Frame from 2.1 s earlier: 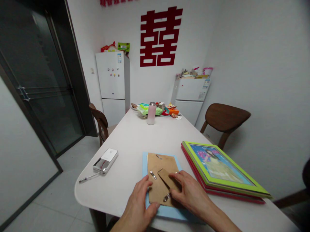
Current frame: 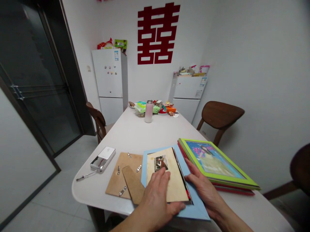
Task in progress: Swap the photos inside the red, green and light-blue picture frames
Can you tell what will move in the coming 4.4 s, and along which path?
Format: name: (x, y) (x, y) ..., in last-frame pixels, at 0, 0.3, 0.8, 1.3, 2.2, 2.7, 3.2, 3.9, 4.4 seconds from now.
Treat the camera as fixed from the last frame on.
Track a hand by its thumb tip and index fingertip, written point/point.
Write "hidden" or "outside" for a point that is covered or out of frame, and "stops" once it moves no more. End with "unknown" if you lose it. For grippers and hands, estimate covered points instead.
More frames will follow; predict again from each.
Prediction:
light-blue picture frame: (170, 180) (169, 181) (166, 183) (164, 181) stops
pink portrait photo with cream insert sheet: (166, 175) (147, 168) (141, 174) (140, 173) (150, 167) (171, 180) (167, 178) (166, 178) (164, 180)
left hand: (181, 208)/(171, 175) (145, 175)/(144, 156) (126, 179)/(123, 168) (132, 172)/(133, 168) (142, 174)/(144, 169) (170, 200)/(171, 194) (158, 206)/(155, 184) (162, 219)/(161, 190) (154, 218)/(155, 189)
right hand: (185, 174)/(183, 159) (183, 176)/(184, 164) (182, 180)/(179, 170) (155, 178)/(152, 168) (167, 162)/(155, 162) (174, 165)/(166, 166) (173, 165)/(172, 158) (171, 165)/(169, 159) (169, 167)/(170, 159)

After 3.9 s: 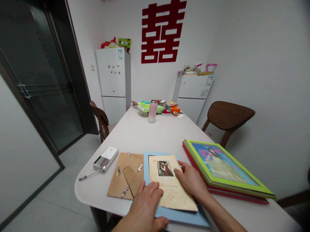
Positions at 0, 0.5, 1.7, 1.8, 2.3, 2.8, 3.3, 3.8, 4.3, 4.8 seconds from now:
light-blue picture frame: (170, 185) (170, 185) (170, 185) (170, 185) (170, 185) (176, 182) (179, 182) (177, 181) (171, 181) (169, 182)
brown backing board with stand: (127, 175) (127, 175) (167, 181) (169, 182) (165, 180) stops
left hand: (167, 226)/(165, 194) (158, 225)/(159, 192) (158, 208)/(158, 185) (161, 208)/(160, 188) (156, 201)/(159, 192) (164, 217)/(162, 206) (161, 210)/(161, 199) (161, 211)/(160, 200) (159, 213)/(161, 200) (159, 214)/(162, 201)
right hand: (176, 168)/(174, 161) (174, 170)/(175, 161) (184, 199)/(173, 183) (186, 200)/(175, 185) (180, 199)/(170, 185) (176, 176)/(175, 175) (181, 181)/(177, 176) (169, 197)/(165, 196) (170, 195)/(162, 193) (154, 176)/(152, 181)

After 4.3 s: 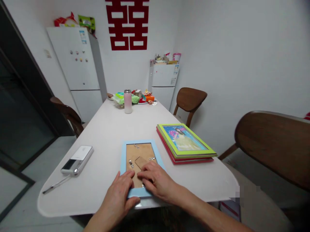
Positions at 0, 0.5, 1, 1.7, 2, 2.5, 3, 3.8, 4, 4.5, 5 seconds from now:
light-blue picture frame: (141, 167) (140, 168) (141, 168) (142, 168) (142, 168) (178, 142) (194, 133) (159, 130) (141, 128) (134, 129) (134, 129)
brown backing board with stand: (141, 166) (141, 166) (141, 166) (141, 166) (141, 166) (154, 135) hidden hidden hidden hidden hidden
pink portrait photo with cream insert sheet: hidden hidden hidden hidden hidden hidden (195, 132) (159, 129) (141, 127) (134, 127) (134, 127)
green picture frame: (184, 139) (184, 139) (184, 139) (184, 139) (184, 139) (184, 139) (184, 139) (159, 149) (141, 145) (129, 129) (129, 129)
red picture frame: (186, 160) (186, 160) (186, 160) (186, 160) (186, 160) (186, 160) (186, 160) (159, 154) (142, 149) (133, 149) (133, 149)
left hand: (136, 198)/(136, 186) (135, 199)/(137, 186) (136, 203)/(135, 189) (137, 201)/(137, 181) (133, 197)/(134, 182) (161, 165)/(154, 154) (181, 144)/(174, 137) (148, 138)/(148, 137) unknown
right hand: (143, 179)/(137, 179) (129, 166)/(128, 171) (135, 147)/(135, 148) (137, 145)/(137, 144) (139, 139)/(139, 141) unknown

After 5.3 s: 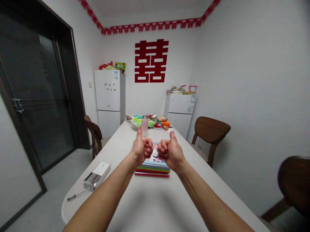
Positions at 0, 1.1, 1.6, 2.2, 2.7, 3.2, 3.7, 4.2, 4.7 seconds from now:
light-blue picture frame: (155, 157) (172, 188) (161, 211) (158, 205) (159, 204) stops
brown backing board with stand: hidden (169, 187) (161, 211) (157, 205) (158, 202) stops
left hand: (139, 126)/(149, 144) (168, 219)/(169, 193) unknown
right hand: (170, 130)/(168, 148) (190, 174)/(182, 164) (178, 196)/(172, 185) (176, 202)/(170, 191) (170, 193)/(167, 186) (144, 197)/(144, 200) (153, 178)/(151, 178) (163, 221)/(154, 210) (163, 216)/(157, 201)

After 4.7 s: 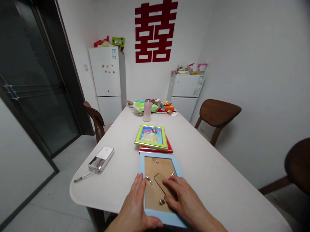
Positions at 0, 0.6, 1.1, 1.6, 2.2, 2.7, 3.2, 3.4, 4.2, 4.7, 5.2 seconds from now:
light-blue picture frame: (164, 184) (171, 181) (167, 187) (175, 190) (172, 190) stops
brown backing board with stand: (163, 183) (144, 179) (122, 181) (124, 183) stops
pink portrait photo with cream insert sheet: hidden (169, 175) (169, 175) (173, 189) (143, 177) (145, 180) (145, 181) (144, 177) (176, 187) (176, 186) (171, 186)
left hand: (158, 228)/(147, 180) (133, 171)/(135, 167) (115, 177)/(113, 166) (167, 210)/(159, 177) (130, 187)/(125, 170) (133, 198)/(127, 180) (143, 206)/(141, 182) (145, 200)/(149, 177) (158, 207)/(157, 184) (162, 215)/(165, 193) (165, 213)/(167, 196)
right hand: (168, 197)/(163, 182) (164, 189)/(159, 175) (183, 181)/(181, 168) (188, 179)/(190, 164) (189, 179)/(189, 168) (186, 180)/(185, 171) (159, 182)/(160, 164) (157, 173)/(162, 155) (184, 172)/(186, 161) (183, 170)/(180, 161) (178, 174)/(176, 169)

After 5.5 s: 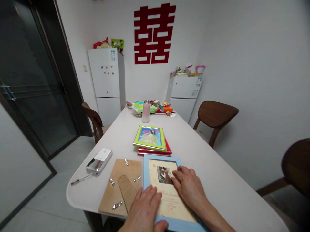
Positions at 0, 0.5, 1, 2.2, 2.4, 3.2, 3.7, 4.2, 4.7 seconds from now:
brown backing board with stand: (122, 186) (122, 187) (153, 182) (170, 186) stops
left hand: (163, 226)/(161, 194) (116, 214)/(118, 185) (149, 216)/(147, 181) outside/(161, 192) outside/(161, 192) outside/(161, 195) outside/(162, 196) outside/(162, 206) outside/(161, 211)
right hand: (174, 176)/(171, 174) (125, 218)/(125, 193) (169, 210)/(160, 190) (181, 183)/(177, 177) (180, 181)/(177, 178) (160, 159)/(160, 163) (159, 158)/(160, 161) (154, 180)/(153, 183) (162, 189)/(157, 187)

